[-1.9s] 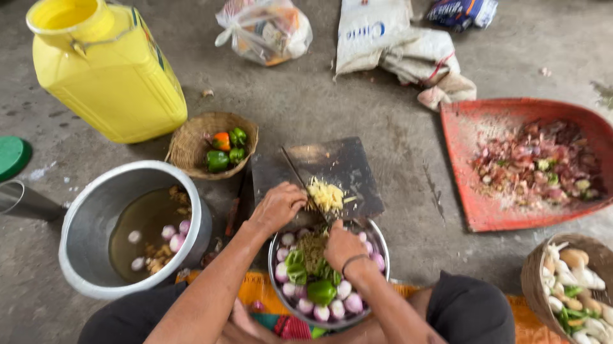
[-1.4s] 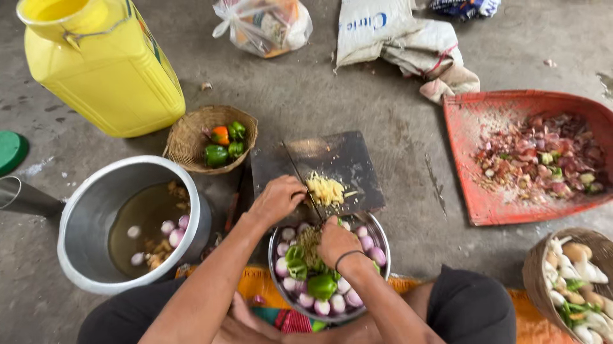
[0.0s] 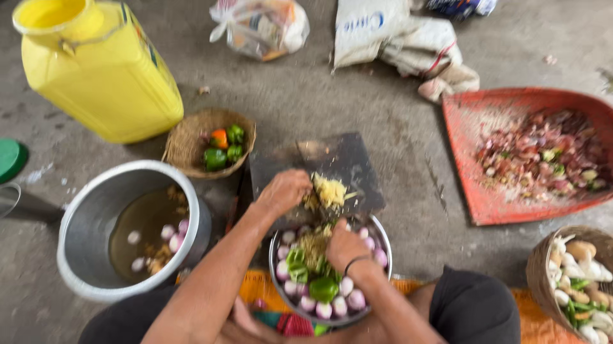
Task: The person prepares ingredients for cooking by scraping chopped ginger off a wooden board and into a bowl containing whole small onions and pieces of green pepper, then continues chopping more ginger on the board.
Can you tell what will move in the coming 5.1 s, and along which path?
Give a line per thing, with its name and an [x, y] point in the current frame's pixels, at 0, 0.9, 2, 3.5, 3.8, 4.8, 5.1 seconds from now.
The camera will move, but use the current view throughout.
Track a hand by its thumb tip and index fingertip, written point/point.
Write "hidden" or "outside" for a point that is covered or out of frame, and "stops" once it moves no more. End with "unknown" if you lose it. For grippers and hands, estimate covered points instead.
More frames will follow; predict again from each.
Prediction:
long knife with orange handle: [315, 191] [311, 190] [310, 195] [325, 191] [343, 191] [304, 199] [304, 200]
left hand: [303, 186]/[309, 185] [301, 192]/[305, 190] [303, 193]/[305, 190] [307, 241]/[312, 237] [309, 244]/[314, 238] [300, 212]/[304, 207] [301, 208]/[304, 205]
right hand: [331, 245]/[340, 235] [328, 245]/[337, 233] [329, 247]/[339, 234] [338, 229]/[350, 225] [354, 241]/[368, 241] [336, 250]/[341, 242] [334, 252]/[339, 243]

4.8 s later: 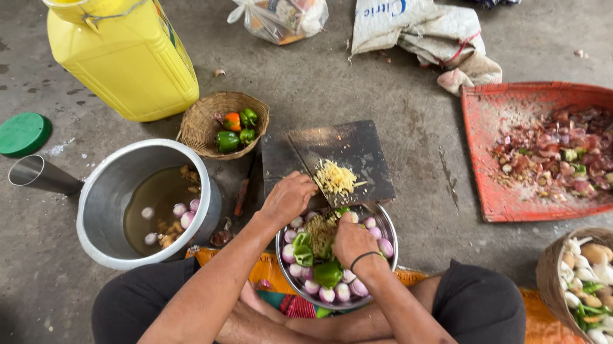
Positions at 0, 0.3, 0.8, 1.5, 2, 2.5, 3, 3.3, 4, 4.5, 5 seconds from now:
long knife with orange handle: [315, 181] [315, 182] [314, 187] [379, 174] [386, 178] [381, 178] [365, 178] [361, 177] [352, 180] [347, 181] [340, 174]
pile of chopped ginger: [336, 179] [336, 179] [336, 179] [355, 181] [353, 177] [350, 173] [350, 176] [347, 167] [336, 174] stops
left hand: [310, 193]/[315, 188] [312, 190]/[314, 186] [314, 192]/[314, 190] [334, 185]/[357, 171] [363, 188]/[368, 180] [333, 189]/[359, 175] [345, 186]/[359, 171] [344, 174]/[347, 159] [332, 185]/[333, 159] [328, 176]/[335, 174] [328, 175]/[335, 171]
right hand: [344, 232]/[349, 225] [342, 235]/[348, 226] [336, 232]/[342, 224] [379, 221]/[388, 222] [386, 228]/[395, 229] [381, 227]/[391, 229] [362, 228]/[374, 230] [359, 228]/[372, 225] [356, 225]/[368, 223] [355, 223]/[365, 223] [349, 228]/[355, 220]

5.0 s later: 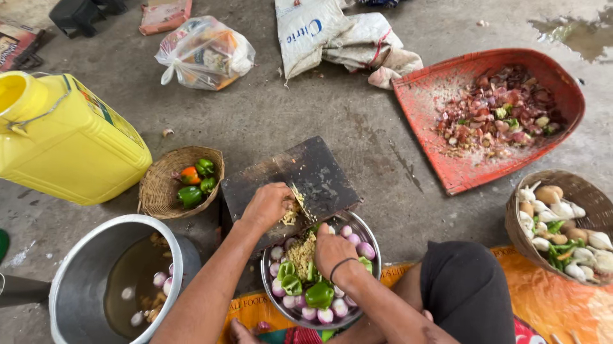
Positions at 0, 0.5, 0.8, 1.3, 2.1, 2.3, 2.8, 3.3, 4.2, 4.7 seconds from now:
long knife with orange handle: [300, 202] [299, 207] [295, 199] [293, 206] [292, 208] [290, 201] [286, 195] [285, 203] [282, 213] [282, 209]
pile of chopped ginger: [292, 206] [293, 208] [293, 201] [286, 210] [285, 210] [283, 206] [280, 202] [279, 208] [275, 216] [274, 217]
left hand: [288, 206]/[294, 200] [288, 203]/[292, 197] [288, 206]/[290, 200] [285, 207]/[285, 196] [284, 210]/[285, 205] [280, 211]/[283, 208] [278, 204]/[279, 199] [275, 211]/[280, 203] [274, 214]/[275, 210] [271, 221]/[276, 214]
right hand: [323, 251]/[327, 241] [323, 250]/[327, 239] [320, 252]/[324, 240] [317, 253]/[322, 240] [313, 257]/[322, 247] [314, 241]/[321, 236] [312, 251]/[319, 238] [311, 247]/[320, 239] [310, 254]/[316, 244] [307, 257]/[315, 250]

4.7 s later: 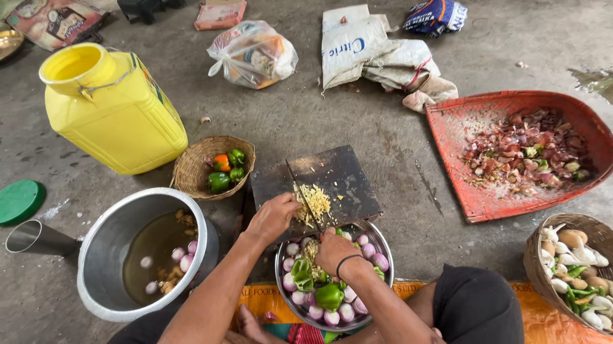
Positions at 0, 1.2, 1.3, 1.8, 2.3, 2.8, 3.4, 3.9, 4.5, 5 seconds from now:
long knife with orange handle: [306, 203] [297, 199] [296, 202] [297, 204] [294, 211] [289, 199] [289, 199] [336, 183] [347, 199] [360, 192]
pile of chopped ginger: [311, 203] [305, 198] [304, 198] [304, 201] [302, 197] [302, 197] [302, 197] [316, 199] [314, 197] [295, 198]
left hand: [294, 212]/[300, 206] [291, 211]/[295, 208] [291, 209]/[294, 207] [292, 211]/[294, 208] [287, 211]/[290, 209] [283, 207]/[284, 204] [283, 209]/[283, 206] [326, 203]/[326, 195] [295, 196]/[294, 188] [341, 219]/[341, 197]
right hand: [324, 251]/[331, 247] [318, 250]/[327, 241] [316, 259]/[324, 252] [318, 250]/[324, 240] [312, 254]/[322, 247] [311, 256]/[319, 244] [310, 246]/[314, 242] [338, 236]/[349, 237] [353, 246]/[364, 248] [362, 241]/[371, 247]

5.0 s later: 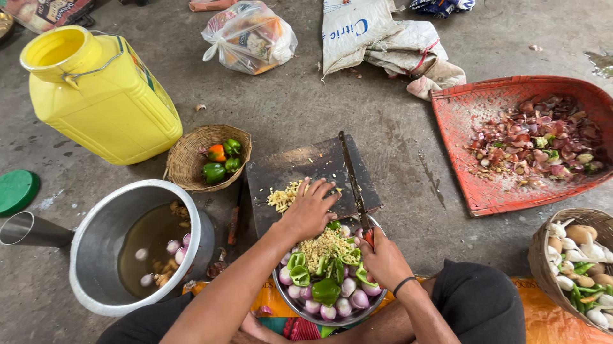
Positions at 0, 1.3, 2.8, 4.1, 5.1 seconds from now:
long knife with orange handle: [356, 189] [353, 199] [302, 202] [286, 216] [299, 198]
pile of chopped ginger: [286, 197] [300, 198] [296, 204] [296, 204] [304, 195]
left hand: [336, 216]/[337, 194] [288, 217]/[283, 190] [280, 202]/[282, 195] [274, 208]/[279, 208] [288, 205]/[291, 197]
right hand: [357, 241]/[367, 246] [362, 247]/[372, 251] [323, 254]/[332, 245] [308, 258]/[316, 250] [318, 248]/[328, 241]

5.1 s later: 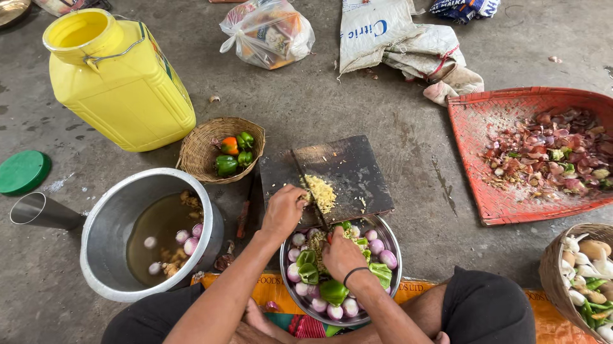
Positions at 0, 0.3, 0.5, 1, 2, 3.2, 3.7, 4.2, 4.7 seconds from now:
left hand: [301, 202]/[305, 194] [309, 202]/[310, 191] [305, 198]/[311, 192] [302, 192]/[307, 189] [309, 175]/[310, 173] [298, 207]/[298, 202] [290, 197]/[290, 192] [297, 202]/[301, 197] [297, 202]/[301, 195]
right hand: [328, 246]/[338, 241] [339, 240]/[349, 235] [340, 243]/[348, 238] [331, 252]/[337, 243] [327, 251]/[336, 243] [322, 258]/[330, 245] [330, 246]/[336, 236] [338, 242]/[343, 234] [331, 246]/[334, 234]

